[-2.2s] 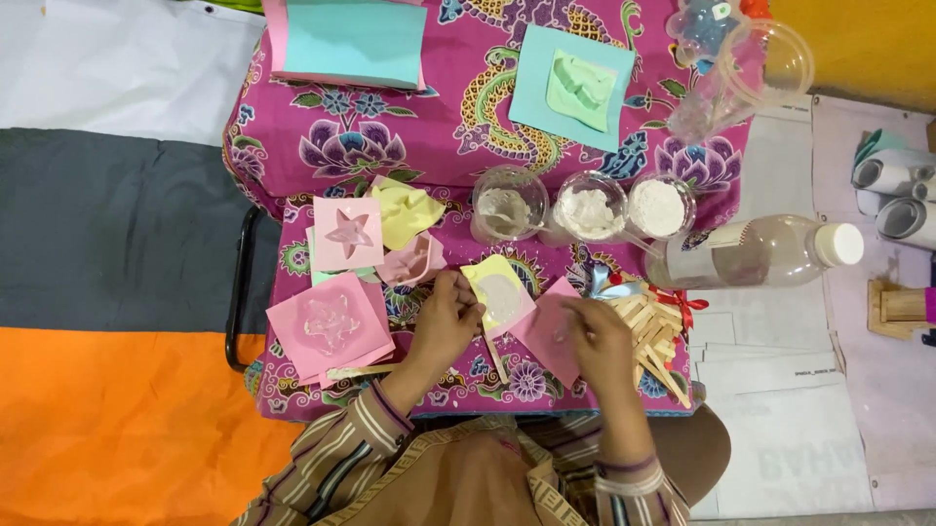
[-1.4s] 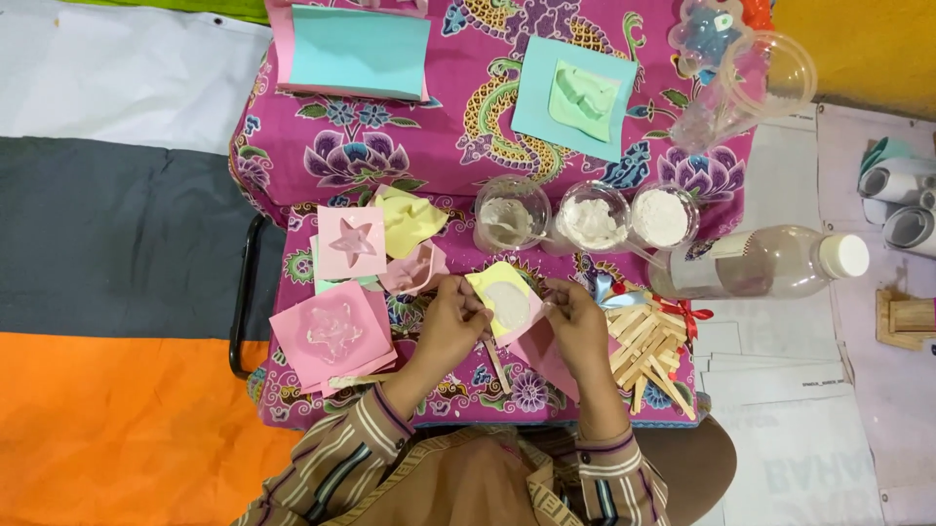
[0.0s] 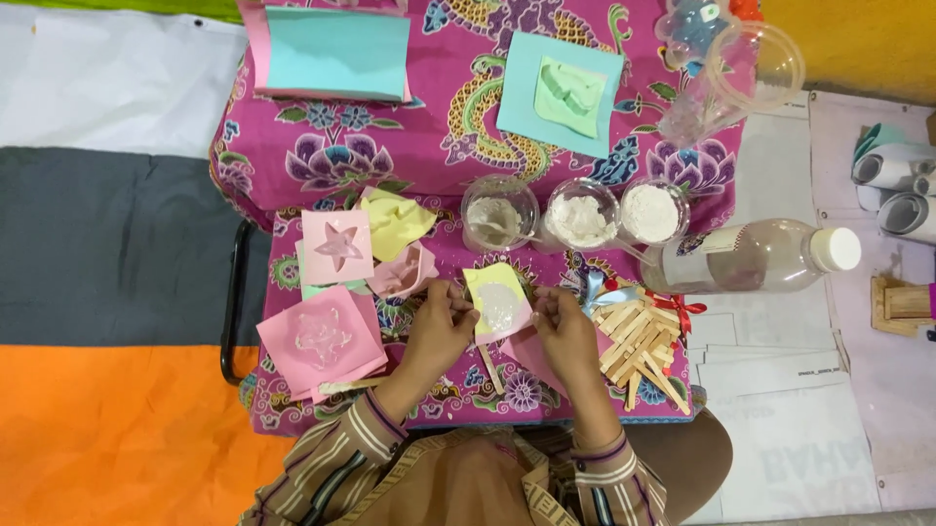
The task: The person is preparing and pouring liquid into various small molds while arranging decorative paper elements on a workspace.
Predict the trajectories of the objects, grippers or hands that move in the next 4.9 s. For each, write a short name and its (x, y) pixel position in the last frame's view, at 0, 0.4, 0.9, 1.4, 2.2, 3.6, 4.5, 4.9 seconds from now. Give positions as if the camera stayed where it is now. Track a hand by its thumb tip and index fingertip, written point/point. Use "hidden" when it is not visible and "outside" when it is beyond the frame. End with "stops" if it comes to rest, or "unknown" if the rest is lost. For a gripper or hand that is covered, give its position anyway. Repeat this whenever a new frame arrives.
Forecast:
popsicle-stick fan with blue ribbon: (635, 333) (635, 333) (635, 333) (635, 333) (636, 336) (575, 338) (574, 434) (547, 450)
left hand: (475, 315)/(458, 298) (476, 325)/(462, 307) (484, 316)/(470, 300) (471, 317)/(457, 298) (466, 317)/(457, 304) (434, 330)/(422, 323) (445, 323)/(435, 313) (451, 321)/(441, 315)
right hand: (535, 318)/(539, 295) (527, 289)/(522, 270) (533, 296)/(542, 263) (534, 298)/(547, 265) (649, 384)/(658, 372) (687, 436)/(674, 403) (687, 467)/(683, 436) (621, 458)/(636, 426)

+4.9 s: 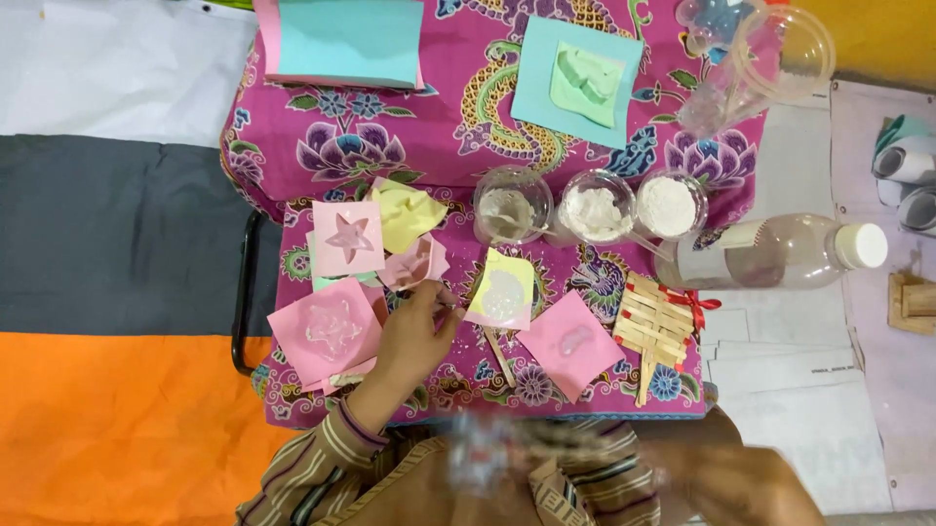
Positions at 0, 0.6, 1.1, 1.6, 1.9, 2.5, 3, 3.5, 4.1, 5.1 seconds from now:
popsicle-stick fan with blue ribbon: (556, 441) (601, 330) (615, 323) (624, 326) (584, 369) (581, 407) (569, 423) (575, 399) (631, 307) (630, 313)
left hand: (460, 312)/(449, 305) (461, 310)/(452, 304) (459, 309)/(452, 302) (485, 281)/(450, 245) (530, 256)/(488, 163) (528, 228)/(492, 155) (526, 243)/(485, 157) (462, 309)/(455, 289) (463, 311)/(463, 295) (463, 312)/(464, 295)
right hand: (631, 451)/(646, 419) (713, 430)/(693, 403) (731, 430)/(694, 392) (727, 421)/(702, 390) (667, 414)/(668, 426) (669, 432)/(669, 435) (668, 460)/(657, 434) (663, 421)/(661, 411) (691, 423)/(682, 396) (703, 443)/(676, 399)

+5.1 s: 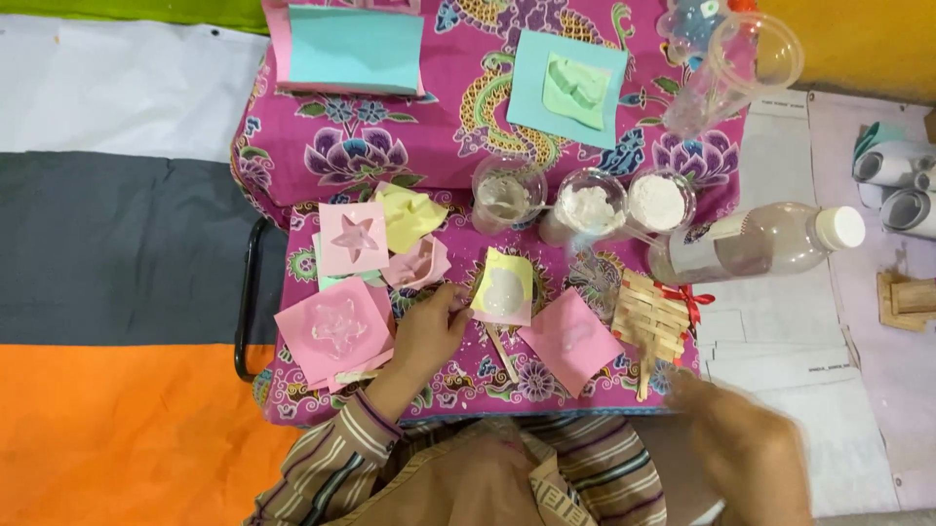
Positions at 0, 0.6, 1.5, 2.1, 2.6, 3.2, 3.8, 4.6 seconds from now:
popsicle-stick fan with blue ribbon: (629, 304) (555, 435) (628, 300) (547, 440) (557, 432) (643, 299) (549, 450) (566, 419)
right hand: (705, 428)/(677, 385) (664, 460)/(634, 436) (702, 426)/(678, 390) (660, 467)/(631, 435) (656, 453)/(642, 418) (710, 392)/(699, 364) (661, 470)/(622, 447) (663, 429)/(687, 449)

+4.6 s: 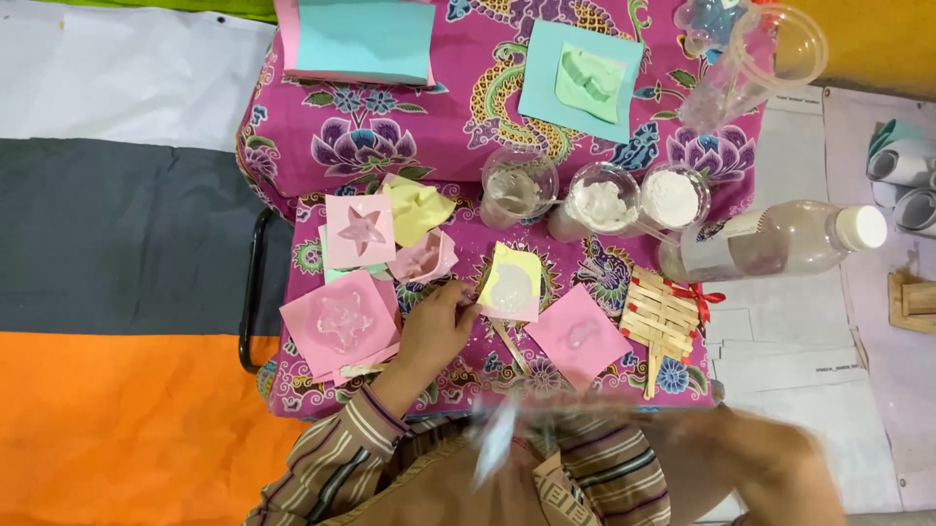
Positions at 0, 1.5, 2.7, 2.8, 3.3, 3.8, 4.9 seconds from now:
popsicle-stick fan with blue ribbon: (570, 416) (582, 359) (581, 382) (648, 298) (628, 306) (612, 318) (594, 364)
right hand: (669, 429)/(692, 449) (681, 470)/(673, 417) (702, 433)/(673, 410) (719, 419)/(697, 374) (704, 437)/(683, 397) (699, 441)/(678, 405) (717, 435)/(688, 407)

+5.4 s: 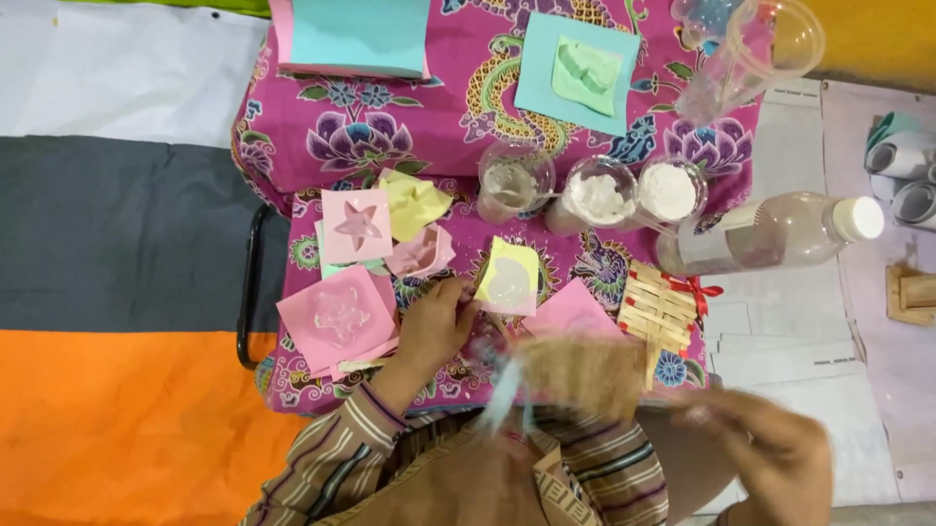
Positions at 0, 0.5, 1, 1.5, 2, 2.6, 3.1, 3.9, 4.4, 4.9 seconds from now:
popsicle-stick fan with blue ribbon: (582, 374) (675, 327) (652, 312) (651, 312) (648, 311) (652, 317) (653, 319) (653, 321) (655, 320) (646, 317)
left hand: (477, 304)/(471, 286) (477, 304)/(472, 286) (477, 304)/(473, 284) (480, 309)/(477, 292) (510, 307)/(504, 273) (622, 332)/(622, 289) (617, 334)/(622, 290) (620, 333)/(624, 289) (618, 333)/(624, 292) (559, 369)/(569, 370)
right hand: (695, 417)/(685, 399) (726, 389)/(733, 372) (696, 374)/(700, 363) (682, 372)/(695, 361) (685, 373)/(692, 362) (685, 374)/(693, 355) (684, 371)/(686, 356) (679, 367)/(681, 351) (665, 369)/(684, 352) (665, 352)/(677, 342)

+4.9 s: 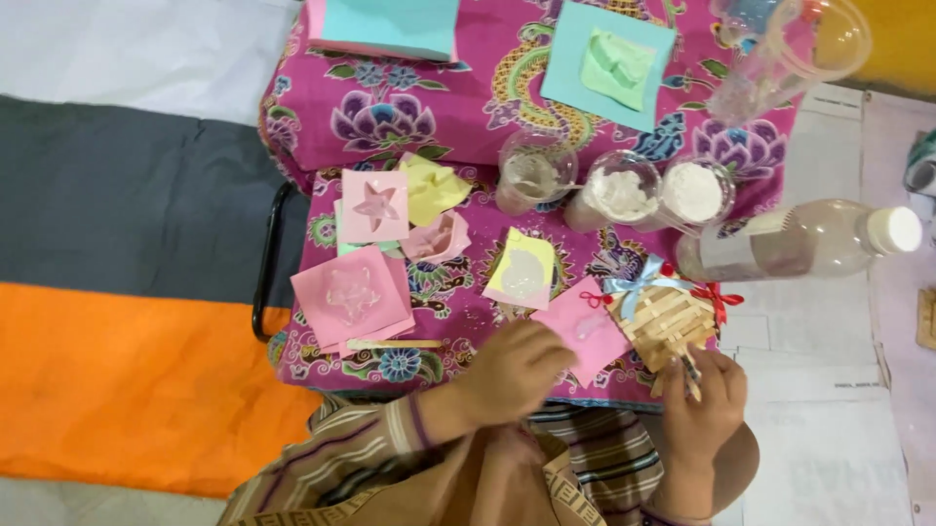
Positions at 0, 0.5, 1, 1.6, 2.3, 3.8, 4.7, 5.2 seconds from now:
pink paper with clear star mold: (351, 294) (357, 292) (376, 263) (439, 302) (385, 319) (382, 306) stops
plain pink paper square: hidden hidden (359, 319) (352, 303) (318, 246) (540, 358) (525, 324) (591, 242)
left hand: (570, 365)/(579, 366) (318, 280)/(298, 257) (322, 255)/(315, 234) (332, 279)/(323, 280) (266, 249)/(259, 257) (504, 367)/(503, 344) (481, 326)/(495, 317) (531, 255)/(540, 242)
right hand: (680, 357)/(694, 347) (432, 332)/(427, 305) (434, 277)/(436, 249) (502, 315)/(501, 296) (441, 333)/(439, 313) (573, 355)/(599, 313) (567, 332)/(578, 303) (631, 254)/(671, 217)

